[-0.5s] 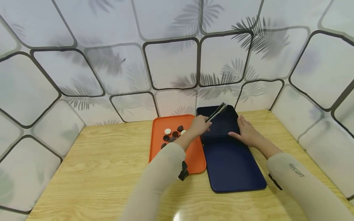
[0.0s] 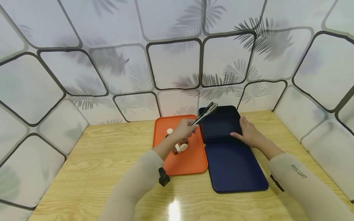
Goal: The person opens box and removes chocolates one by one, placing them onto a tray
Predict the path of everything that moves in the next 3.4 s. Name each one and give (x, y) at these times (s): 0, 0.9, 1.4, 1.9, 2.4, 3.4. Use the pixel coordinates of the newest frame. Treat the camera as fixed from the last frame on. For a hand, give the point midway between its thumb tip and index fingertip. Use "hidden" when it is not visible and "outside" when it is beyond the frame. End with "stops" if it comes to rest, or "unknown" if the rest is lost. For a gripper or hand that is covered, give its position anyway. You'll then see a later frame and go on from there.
metal tongs: (202, 117) (165, 126) (160, 133) (156, 134) (148, 149) (133, 154)
left hand: (198, 124) (160, 134) (154, 141) (152, 143) (142, 158) (132, 165)

